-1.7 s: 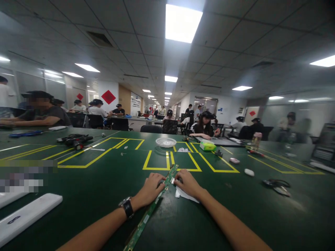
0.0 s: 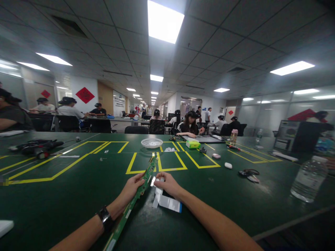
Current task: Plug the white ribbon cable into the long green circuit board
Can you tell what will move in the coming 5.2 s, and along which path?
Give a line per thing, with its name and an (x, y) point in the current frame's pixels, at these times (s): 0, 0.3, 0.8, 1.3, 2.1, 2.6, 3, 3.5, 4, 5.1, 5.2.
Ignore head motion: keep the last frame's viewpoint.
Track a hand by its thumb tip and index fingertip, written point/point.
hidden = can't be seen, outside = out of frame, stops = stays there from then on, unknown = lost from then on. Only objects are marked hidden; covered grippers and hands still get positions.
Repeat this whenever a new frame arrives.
long green circuit board: (136, 199) (136, 201) (132, 212) (130, 215) (134, 213) (135, 209) (135, 207) (134, 203) (137, 205) (137, 208) (135, 210)
white ribbon cable: (164, 200) (163, 202) (163, 203) (162, 206) (165, 203) (164, 206) (164, 205) (161, 198) (163, 200) (161, 193) (162, 192)
left hand: (147, 180)/(148, 173) (149, 177)/(149, 174) (148, 179)/(150, 177) (147, 178)/(149, 176) (150, 181)/(153, 178) (151, 182)/(155, 176) (151, 181)/(154, 177) (147, 178)/(150, 174) (146, 179)/(146, 174) (146, 180)/(148, 174) (146, 181)/(148, 175)
right hand: (154, 184)/(155, 179) (153, 182)/(154, 184) (154, 179)/(155, 181) (154, 179)/(155, 182) (153, 180)/(154, 183) (153, 183)/(154, 187) (153, 182)/(153, 185) (153, 182)/(153, 179) (154, 186)/(154, 183) (159, 183)/(158, 182) (159, 183)/(158, 182)

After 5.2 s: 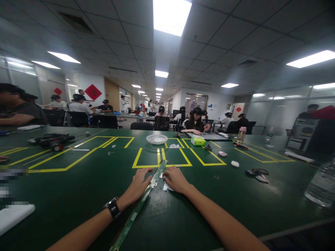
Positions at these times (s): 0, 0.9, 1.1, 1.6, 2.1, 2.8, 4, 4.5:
long green circuit board: (141, 202) (141, 205) (137, 208) (137, 209) (136, 203) (147, 200) (134, 209) (134, 208)
white ribbon cable: (167, 187) (167, 186) (167, 186) (165, 188) (165, 190) (168, 194) (163, 201) (164, 200)
left hand: (152, 176)/(154, 170) (153, 179)/(156, 176) (153, 180)/(156, 176) (154, 186)/(158, 178) (150, 186)/(157, 170) (154, 182)/(157, 171) (153, 170)/(154, 172) (154, 172)/(155, 172)
right hand: (164, 178)/(163, 177) (165, 177)/(162, 177) (166, 177)/(162, 177) (164, 178)/(161, 175) (163, 180)/(162, 177) (162, 179)/(160, 176) (158, 175)/(159, 182) (157, 176)/(159, 183)

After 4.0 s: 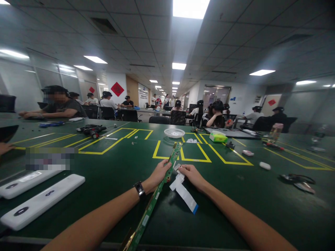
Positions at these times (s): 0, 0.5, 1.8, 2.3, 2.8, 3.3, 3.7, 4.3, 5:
long green circuit board: (157, 195) (157, 194) (169, 178) (171, 177) stops
white ribbon cable: (183, 192) (184, 191) (195, 178) (191, 176) stops
right hand: (178, 168)/(178, 174) (178, 168)/(179, 175) (189, 161)/(190, 167) (189, 167)/(191, 166) stops

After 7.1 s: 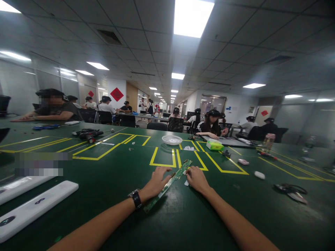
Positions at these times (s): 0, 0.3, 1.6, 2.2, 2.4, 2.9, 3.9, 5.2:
long green circuit board: (169, 185) (168, 188) (161, 196) (161, 196) (161, 196) (161, 197) (153, 201) (148, 199)
white ribbon cable: (187, 183) (186, 183) (185, 187) (185, 187) (185, 187) (184, 187) (182, 190) (179, 201)
right hand: (188, 174)/(187, 175) (187, 175)/(185, 175) (184, 177)/(182, 177) (184, 177)/(182, 177) (184, 177)/(181, 177) (183, 177)/(181, 176) (180, 181)/(177, 179) (175, 177)/(175, 178)

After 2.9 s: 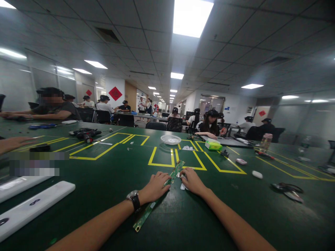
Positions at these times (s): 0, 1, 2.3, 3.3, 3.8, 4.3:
long green circuit board: (160, 197) (152, 201) (147, 199) (149, 204) stops
white ribbon cable: (183, 187) (181, 190) (178, 201) (175, 204) (175, 204) (182, 202)
left hand: (170, 186)/(173, 179) (170, 181)/(172, 174) (167, 174)/(171, 171) (170, 170)/(172, 174) stops
right hand: (183, 177)/(180, 176) (180, 180)/(176, 179) (174, 176)/(174, 178) (173, 176)/(173, 184) stops

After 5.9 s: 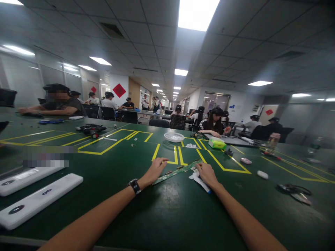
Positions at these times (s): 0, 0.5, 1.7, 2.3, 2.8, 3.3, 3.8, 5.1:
long green circuit board: (175, 172) (165, 185) (168, 183) (163, 189) (158, 196) (151, 193) (153, 193) (154, 195)
white ribbon cable: (200, 182) (186, 182) (188, 179) (186, 182) (182, 190) (181, 189) (179, 198) (181, 194)
left hand: (167, 161)/(169, 160) (169, 166)/(172, 163) (170, 171)/(173, 167) (171, 179)/(172, 178) (171, 181)/(172, 171) (168, 171)/(171, 165) (169, 164)/(170, 164) (173, 166)/(175, 168)
right hand: (196, 164)/(196, 167) (187, 173)/(185, 172) (189, 172)/(186, 171) (186, 175)/(182, 173) (180, 183)/(175, 177) (180, 181)/(178, 177) (176, 174)/(178, 178) (179, 170)/(179, 176)

